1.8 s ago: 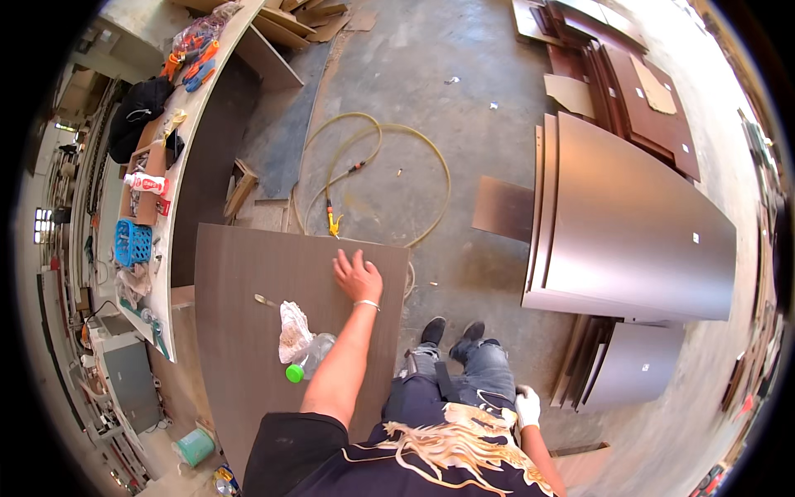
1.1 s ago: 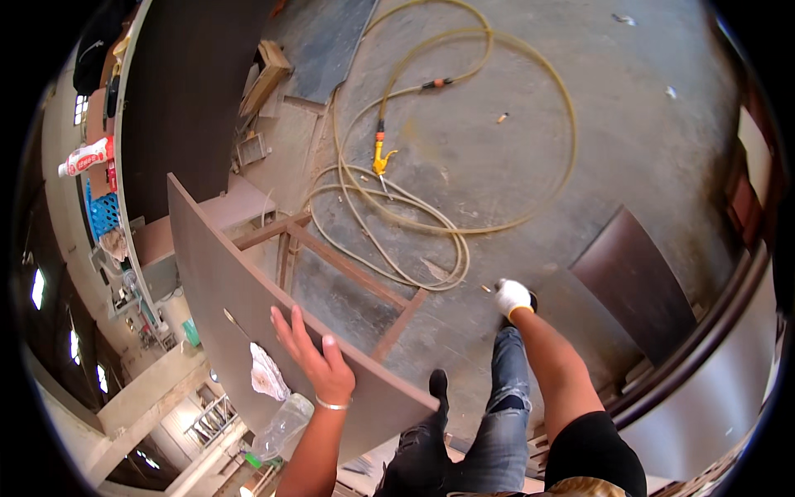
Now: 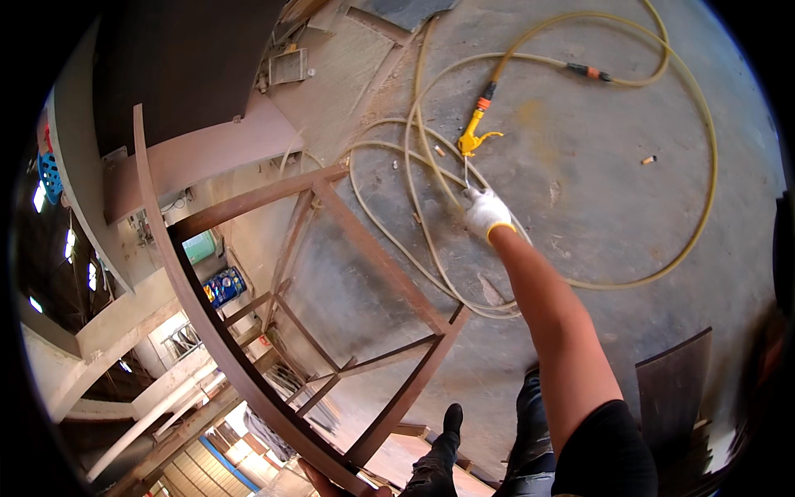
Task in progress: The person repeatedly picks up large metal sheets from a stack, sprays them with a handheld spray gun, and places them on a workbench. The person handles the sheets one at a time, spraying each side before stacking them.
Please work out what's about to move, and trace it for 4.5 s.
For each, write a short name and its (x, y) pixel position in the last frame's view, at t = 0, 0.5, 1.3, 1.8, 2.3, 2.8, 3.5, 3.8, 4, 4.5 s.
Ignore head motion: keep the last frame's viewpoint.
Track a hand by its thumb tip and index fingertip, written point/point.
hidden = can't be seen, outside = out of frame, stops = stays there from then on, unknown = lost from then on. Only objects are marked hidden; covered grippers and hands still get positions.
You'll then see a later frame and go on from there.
yellow air spray gun with hose: (470, 139) (481, 142) (474, 476) outside outside outside outside outside outside outside
glossy brown sheet with label: (603, 469) (603, 469) (603, 469) (603, 469) (603, 469) (603, 469) (603, 469) (603, 469) (603, 469) (575, 451)
left hand: outside/(348, 470) outside/(341, 448) (431, 473)/(394, 455) outside outside outside outside outside (486, 488)/(487, 483) (524, 486)/(519, 484)
right hand: (473, 213)/(469, 195) (479, 207)/(477, 201) (486, 479)/(489, 473) outside outside outside outside outside outside outside

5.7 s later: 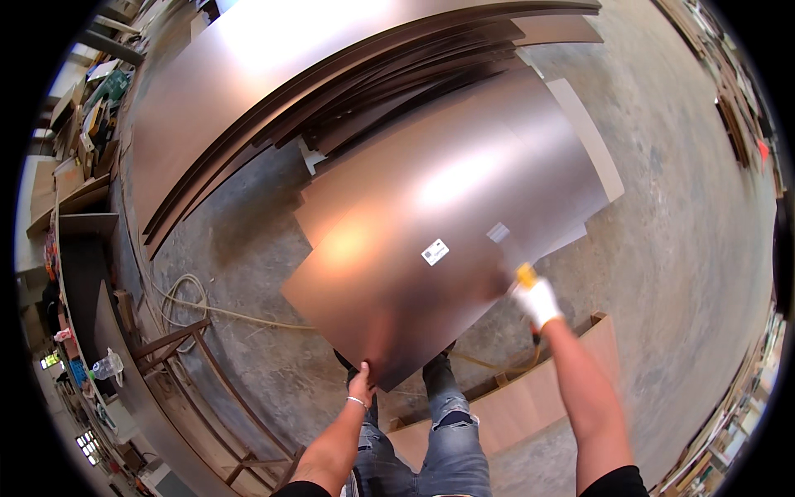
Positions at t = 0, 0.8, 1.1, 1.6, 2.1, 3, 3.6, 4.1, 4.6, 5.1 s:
yellow air spray gun with hose: (527, 277) (449, 436) (507, 403) (530, 339) (353, 400) (208, 473) (244, 465) (289, 478) (426, 427) (477, 403)
glossy brown sheet with label: (429, 255) (391, 310) (401, 346) (384, 252) (200, 433) outside (232, 464) (221, 466) (211, 468) (211, 468)
glossy brown sheet with label: (484, 130) (484, 130) (484, 130) (484, 130) (484, 130) (484, 130) (484, 130) (484, 130) (484, 130) (452, 209)
left hand: (365, 359)/(370, 361) (358, 389)/(366, 376) (379, 399)/(384, 381) outside/(366, 481) outside outside outside (257, 475)/(241, 476) (273, 466)/(275, 464) (358, 297)/(353, 299)
right hand: (515, 289)/(517, 297) (446, 435)/(451, 432) (493, 398)/(490, 397) (521, 309)/(503, 313) (322, 387)/(322, 388) (215, 479)/(213, 475) (256, 473)/(259, 470) (293, 486)/(296, 475) (422, 441)/(424, 439) (472, 407)/(478, 408)

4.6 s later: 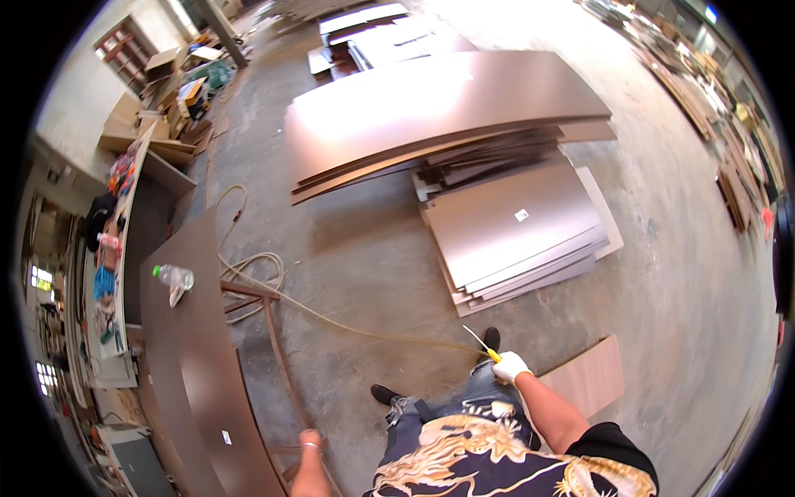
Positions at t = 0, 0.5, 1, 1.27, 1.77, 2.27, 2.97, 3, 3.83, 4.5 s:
yellow air spray gun with hose: (494, 357) (521, 360) (545, 324) (547, 302) (503, 315) (363, 342) (307, 427) (315, 428) (401, 379) (366, 374)
glossy brown sheet with label: (512, 224) (518, 222) (521, 231) (494, 260) (404, 342) (287, 429) (264, 446) (262, 444) (224, 446) (229, 449)
left hand: (312, 431)/(314, 430) (437, 283)/(430, 287) (444, 310)/(439, 312) (407, 354)/(404, 357) (339, 435)/(350, 444) outside outside outside (280, 435)/(258, 432) (269, 439)/(248, 436)
right hand: (491, 368)/(490, 371) (518, 360)/(521, 366) (537, 326)/(537, 329) (539, 299)/(539, 306) (489, 318)/(492, 323) (355, 357)/(358, 350) (319, 429)/(327, 429) (325, 428)/(332, 428) (402, 387)/(409, 379) (368, 381)/(379, 373)

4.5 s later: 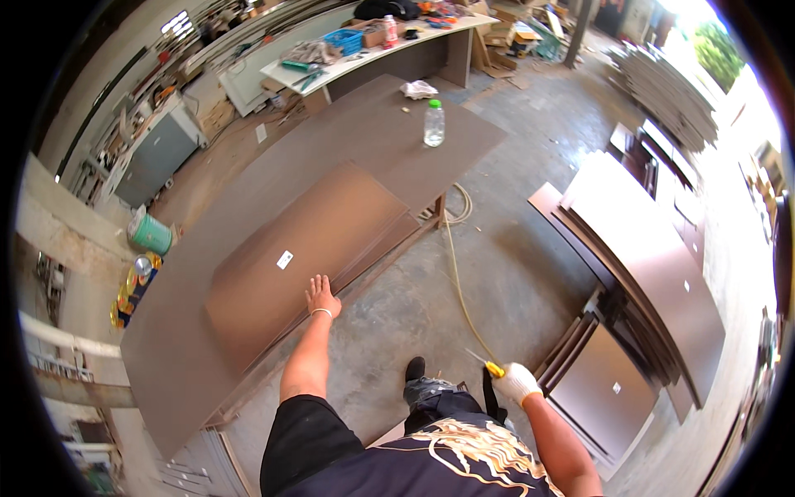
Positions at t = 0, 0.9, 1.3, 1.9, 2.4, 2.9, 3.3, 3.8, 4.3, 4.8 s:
yellow air spray gun with hose: (494, 370) (421, 264) (432, 236) (337, 279) (313, 281) (333, 219) (328, 231) (348, 233) (272, 314) (311, 298)
left hand: (336, 299)/(324, 275) (330, 317)/(326, 289) (330, 320)/(328, 291) (337, 318)/(335, 291) (339, 316)/(336, 295) (300, 310)/(289, 297) (300, 310)/(289, 297) (302, 307)/(294, 293) (310, 310)/(295, 297) (301, 309)/(292, 298)
right hand: (492, 377)/(499, 380) (425, 271)/(433, 276) (429, 243)/(442, 256) (344, 280)/(355, 281) (316, 291)/(326, 288) (339, 229)/(346, 233) (336, 242)/(344, 245) (353, 245)/(356, 248) (276, 315)/(282, 308) (316, 301)/(329, 299)

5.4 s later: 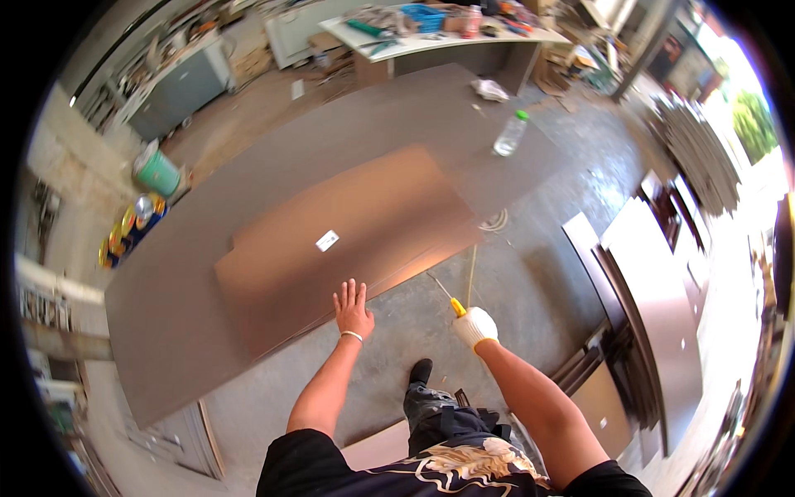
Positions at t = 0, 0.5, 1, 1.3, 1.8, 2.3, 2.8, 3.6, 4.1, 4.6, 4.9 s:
yellow air spray gun with hose: (458, 308) (507, 425) (521, 464) (542, 450) (590, 406) (590, 474) (550, 486) (556, 494) (505, 459) (534, 457) (532, 445)
glossy brown sheet with label: (340, 244) (381, 229) stops
glossy brown sheet with label: (602, 416) (602, 416) (602, 416) (602, 416) (600, 418) (593, 417) (584, 420) (583, 422) (585, 419) stops
left hand: (366, 309)/(362, 284) (466, 365)/(465, 371) (526, 434)/(520, 437) (511, 430)/(506, 430) (538, 402)/(528, 398) (518, 397)/(510, 394) (505, 394)/(490, 392) (508, 393)/(494, 388) stops
right hand: (458, 320)/(463, 325) (511, 430)/(510, 430) (520, 468)/(513, 469) (540, 454)/(532, 457) (587, 409)/(578, 413) (583, 471)/(580, 473) (547, 482)/(539, 485) (551, 492)/(546, 494) (508, 464)/(502, 469) (529, 457)/(523, 461) (533, 450)/(527, 454)

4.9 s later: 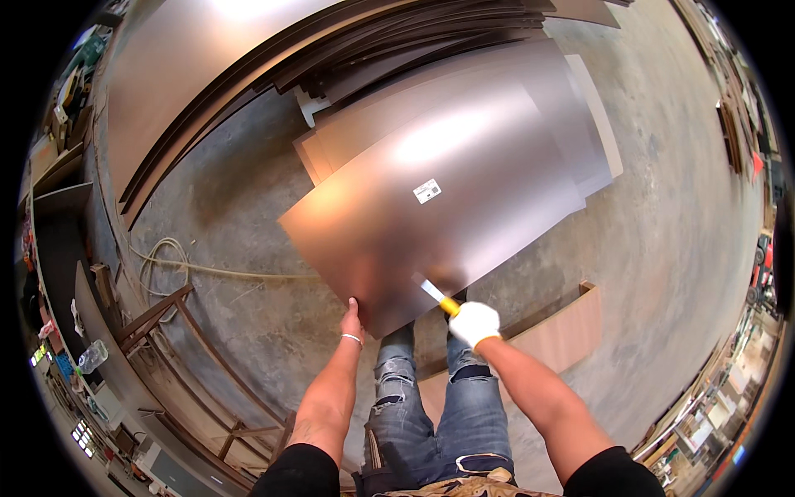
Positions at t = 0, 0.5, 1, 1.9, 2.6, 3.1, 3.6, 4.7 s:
yellow air spray gun with hose: (450, 307) (474, 214) (524, 160) (523, 345) (548, 279) (519, 209) (476, 213) (262, 403)
glossy brown sheet with label: (425, 203) (426, 204) (434, 208) (454, 207) (468, 208) (417, 267) (362, 315) (208, 411)
left hand: (352, 298)/(360, 301) (346, 287)/(348, 288) (330, 297)/(338, 299) (302, 312)/(309, 319) (356, 321)/(356, 335) (369, 386)/(381, 399) (366, 419)/(383, 420) (281, 491)/(296, 486)
right hand: (458, 315)/(464, 317) (470, 228)/(475, 237) (510, 178)/(514, 185) (522, 348)/(518, 351) (545, 284)/(542, 284) (504, 212)/(500, 221) (455, 225)/(457, 220) (265, 408)/(266, 402)

